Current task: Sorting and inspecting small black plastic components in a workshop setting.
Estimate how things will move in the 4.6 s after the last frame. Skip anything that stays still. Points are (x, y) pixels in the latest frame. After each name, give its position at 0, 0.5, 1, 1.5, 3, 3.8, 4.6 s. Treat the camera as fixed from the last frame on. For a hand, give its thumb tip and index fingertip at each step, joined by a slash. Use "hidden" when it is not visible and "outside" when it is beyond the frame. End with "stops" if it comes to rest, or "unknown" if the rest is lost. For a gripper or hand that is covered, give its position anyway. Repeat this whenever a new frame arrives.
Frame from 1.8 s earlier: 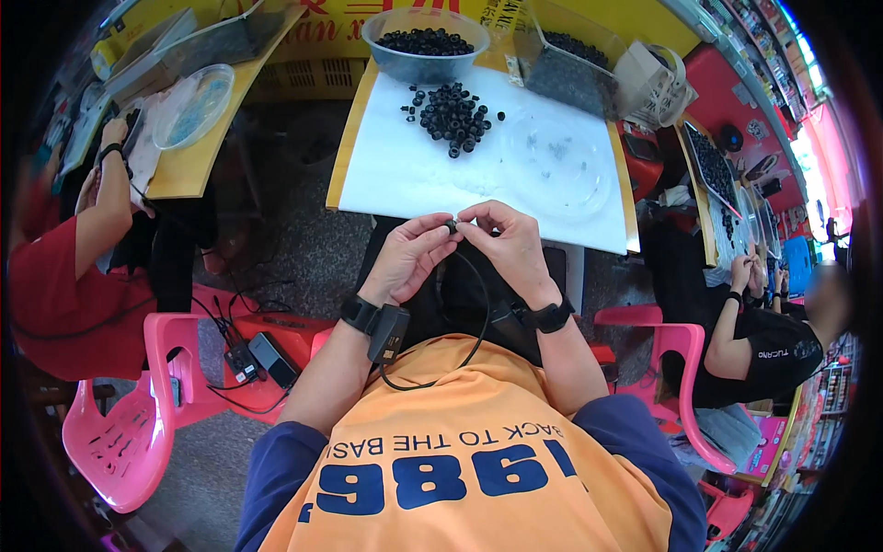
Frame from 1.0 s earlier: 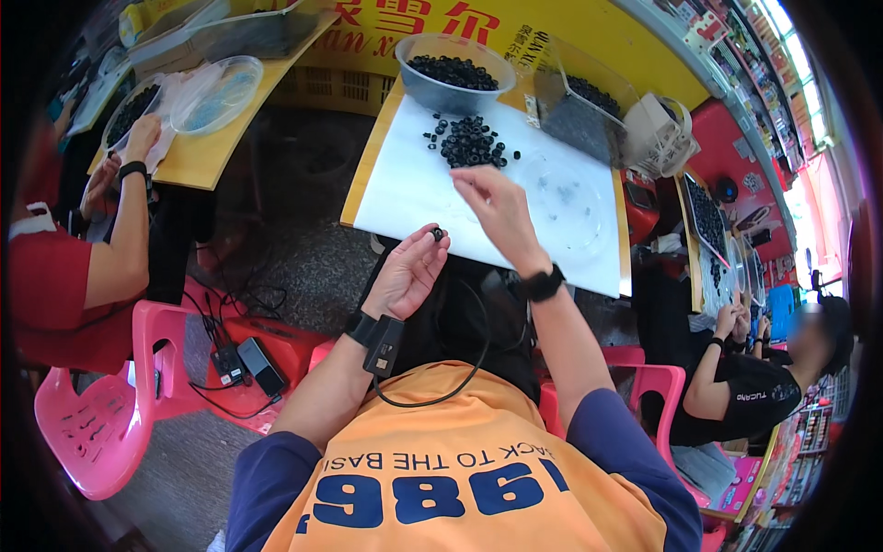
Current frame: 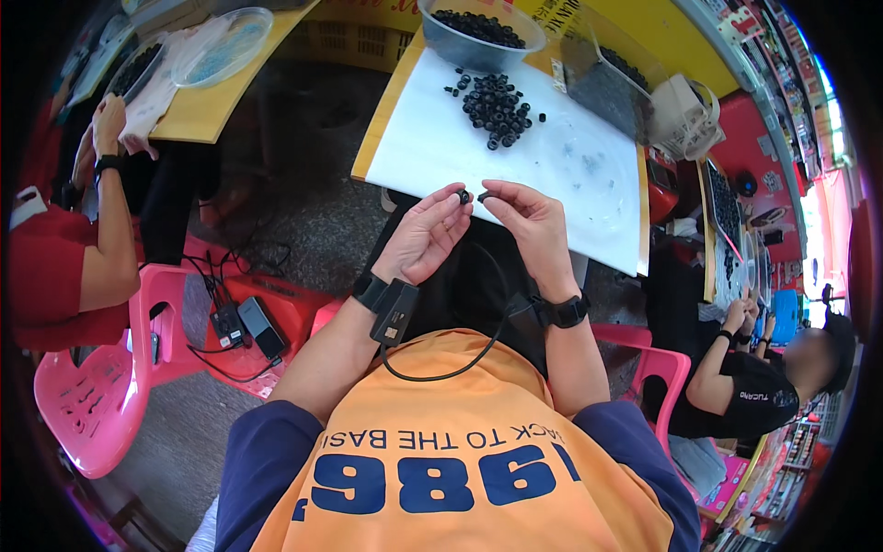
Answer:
black plastic cap: (464, 197) (467, 205) (472, 208) (475, 213) (453, 180) hidden (460, 186)
left hand: (448, 197)/(457, 185) (453, 203)/(463, 194) (461, 206)/(469, 197) (463, 207)/(474, 198) (451, 184)/(456, 183) (440, 198)/(436, 174) (449, 190)/(451, 185)
right hand: (489, 199)/(484, 187) (485, 213)/(485, 200) (484, 217)/(488, 206) (479, 228)/(482, 209) (457, 197)/(464, 191) (385, 167)/(375, 117) (441, 116)/(424, 108)

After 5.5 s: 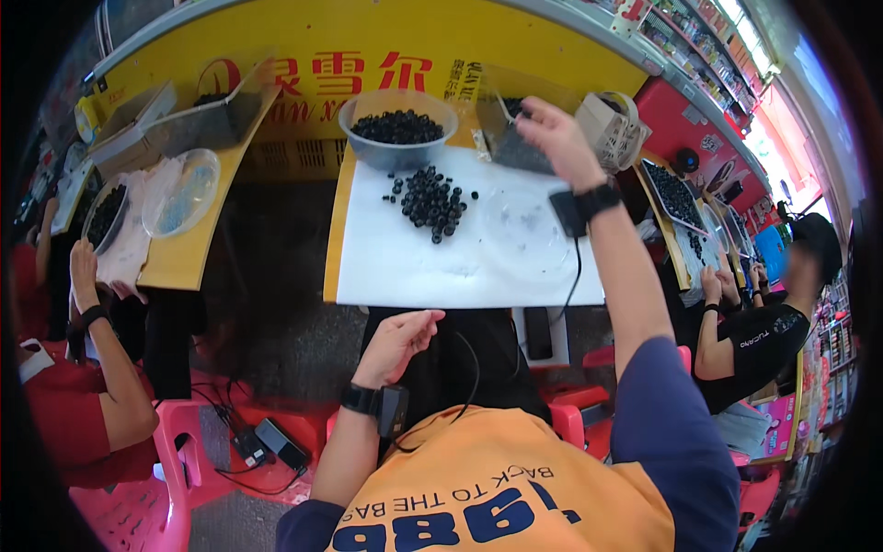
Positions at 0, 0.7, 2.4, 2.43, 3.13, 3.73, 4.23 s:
black plastic cap: hidden (448, 252) (433, 308) (434, 310) (430, 311) (391, 290) (397, 289)
small black plastic insert: hidden hidden hidden hidden hidden (388, 195) (415, 278)
left hand: (424, 314)/(441, 316) (416, 303)/(424, 294) (424, 311)/(430, 298) (425, 313)/(432, 301) (419, 311)/(427, 300) (378, 292)/(386, 282) (384, 295)/(391, 282)
right hand: (522, 126)/(520, 105) (448, 264)/(452, 251) (440, 316)/(433, 294) (440, 318)/(431, 296) (429, 311)/(417, 293) (390, 199)/(392, 196) (419, 280)/(412, 272)

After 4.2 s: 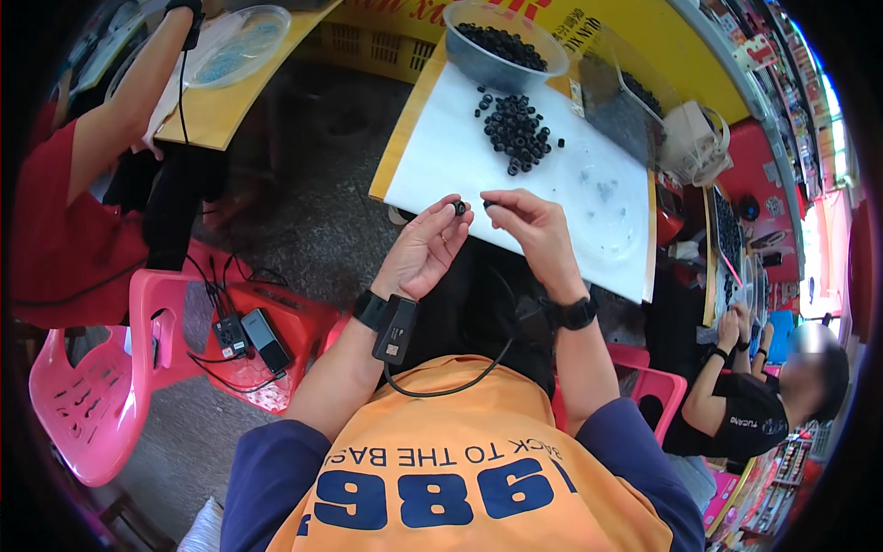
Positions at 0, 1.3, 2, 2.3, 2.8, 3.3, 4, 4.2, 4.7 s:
black plastic cap: (459, 208) (482, 233) (491, 254) (491, 250) (493, 205) (495, 210) (497, 218) (493, 211) (485, 258)
small black plastic insert: (487, 204) (487, 239) hidden hidden hidden hidden hidden hidden hidden
left hand: (444, 210)/(454, 198) (471, 231)/(478, 221) (476, 247)/(487, 254) (478, 243)/(488, 250) (492, 212)/(487, 201) (475, 223)/(474, 199) (485, 225)/(487, 217) (491, 212)/(491, 216) (475, 248)/(477, 264)
right hand: (491, 207)/(485, 196) (490, 247)/(491, 238) (487, 270)/(488, 242) (485, 264)/(489, 238) (496, 218)/(500, 201) (435, 191)/(430, 149) (492, 157)/(473, 141) (511, 201)/(500, 179) (486, 268)/(481, 254)

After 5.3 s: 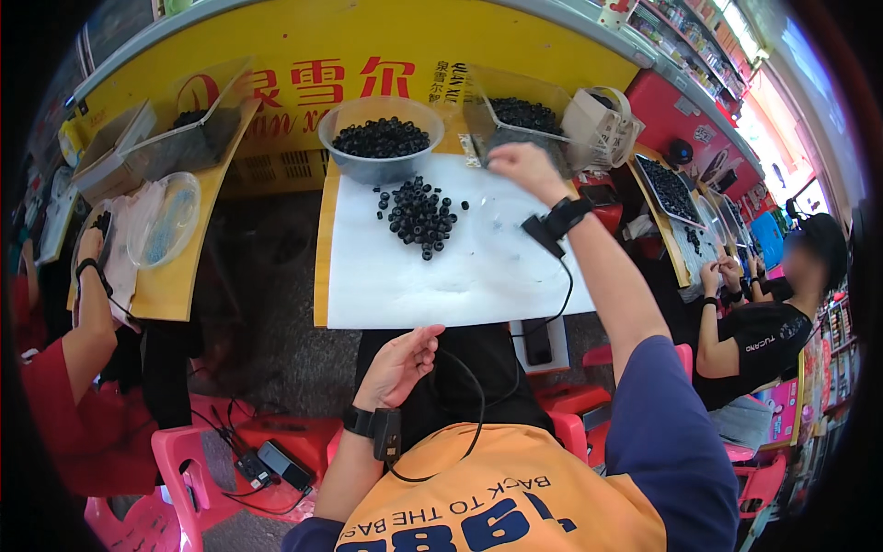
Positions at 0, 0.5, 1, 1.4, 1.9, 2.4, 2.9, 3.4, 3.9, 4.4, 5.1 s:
black plastic cap: (465, 204) (445, 214) (424, 337) (430, 336) (416, 323) (424, 328) (409, 322) (374, 301) (373, 300) (394, 308) (399, 310)
small black plastic insert: hidden hidden hidden hidden hidden hidden hidden (382, 214) (372, 220) (402, 306) (402, 313)
left hand: (418, 329)/(440, 331) (409, 328)/(426, 323) (412, 335)/(416, 326) (425, 342)/(426, 328) (408, 326)/(414, 312) (414, 328)/(422, 316) (397, 322)/(406, 313) (363, 305)/(372, 297) (365, 305)/(372, 295) (382, 312)/(390, 302) (388, 312)/(394, 301)
right hand: (493, 165)/(495, 150) (450, 224)/(450, 213) (470, 310)/(465, 297) (496, 234)/(491, 228) (483, 276)/(475, 272) (440, 334)/(437, 326) (416, 319)/(412, 305) (396, 213)/(393, 207) (379, 224)/(374, 218) (410, 307)/(403, 299) (412, 314)/(408, 303)

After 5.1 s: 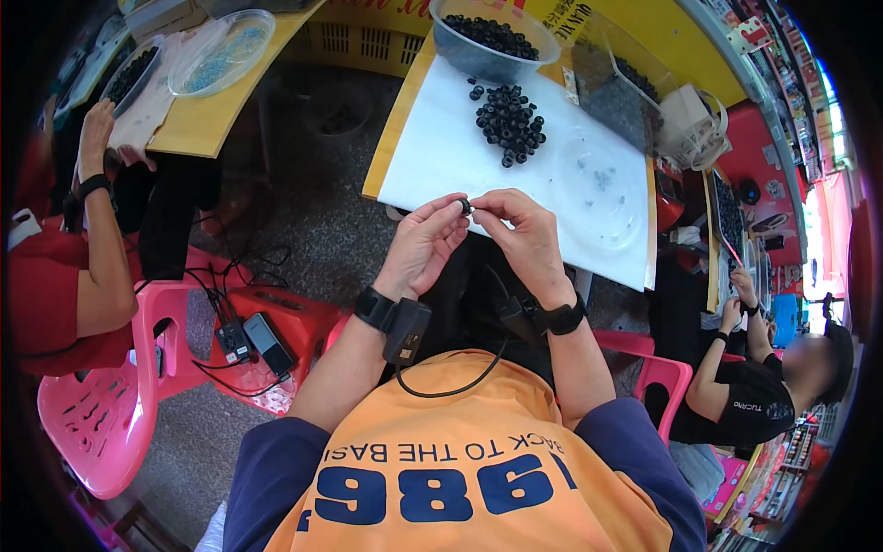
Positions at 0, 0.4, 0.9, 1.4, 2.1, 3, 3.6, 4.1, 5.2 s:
black plastic cap: (464, 207) (466, 208) (469, 210) (479, 227) (483, 228) (579, 216) hidden hidden hidden
black plastic cap: hidden hidden hidden hidden hidden hidden hidden (522, 124) (476, 270)
left hand: (452, 205)/(460, 196) (453, 207)/(463, 199) (457, 208)/(467, 199) (466, 220)/(478, 219) (471, 224)/(479, 235) (470, 226)/(497, 243) (449, 217)/(468, 219) (446, 218)/(461, 219) (470, 268)/(477, 261)
right hand: (480, 214)/(479, 202) (482, 217)/(481, 204) (481, 224)/(481, 201) (482, 239)/(475, 213) (484, 242)/(480, 216) (579, 234)/(586, 201) (581, 122)/(580, 115) (524, 125)/(525, 122) (558, 222)/(554, 206)

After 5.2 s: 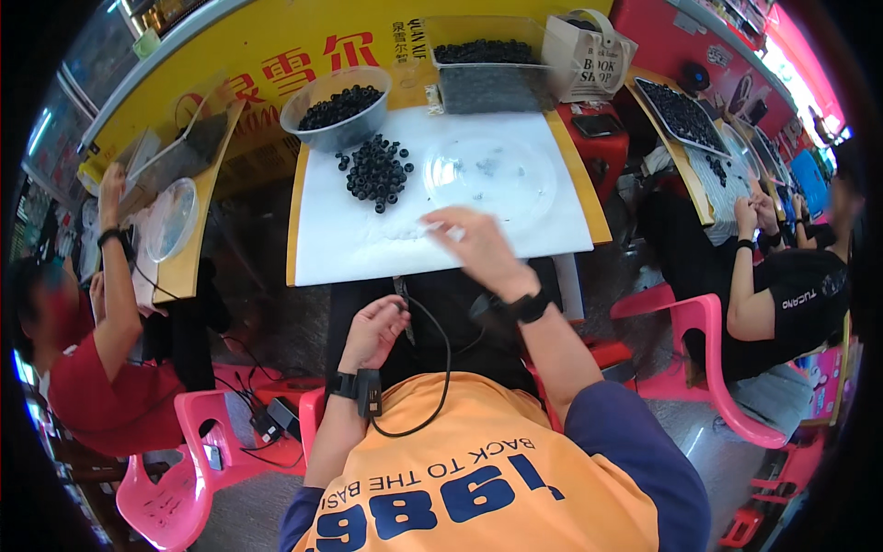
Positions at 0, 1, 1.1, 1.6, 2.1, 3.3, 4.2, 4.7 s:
tiny metal spring: hidden (497, 175) (498, 175) (495, 172) (486, 182) (463, 176) (461, 170) (455, 168)
left hand: (394, 307)/(400, 299) (403, 296)/(410, 295) (403, 291)/(405, 290) (478, 177)/(479, 168) (481, 181)/(482, 179) (459, 174)/(459, 185) (456, 172)/(458, 173) (450, 171)/(453, 170)
right hand: (435, 234)/(428, 222) (503, 179)/(500, 173) (504, 180)/(503, 174) (502, 176)/(497, 171) (494, 181)/(487, 179) (469, 180)/(468, 175) (466, 173)/(460, 185) (461, 169)/(456, 172)

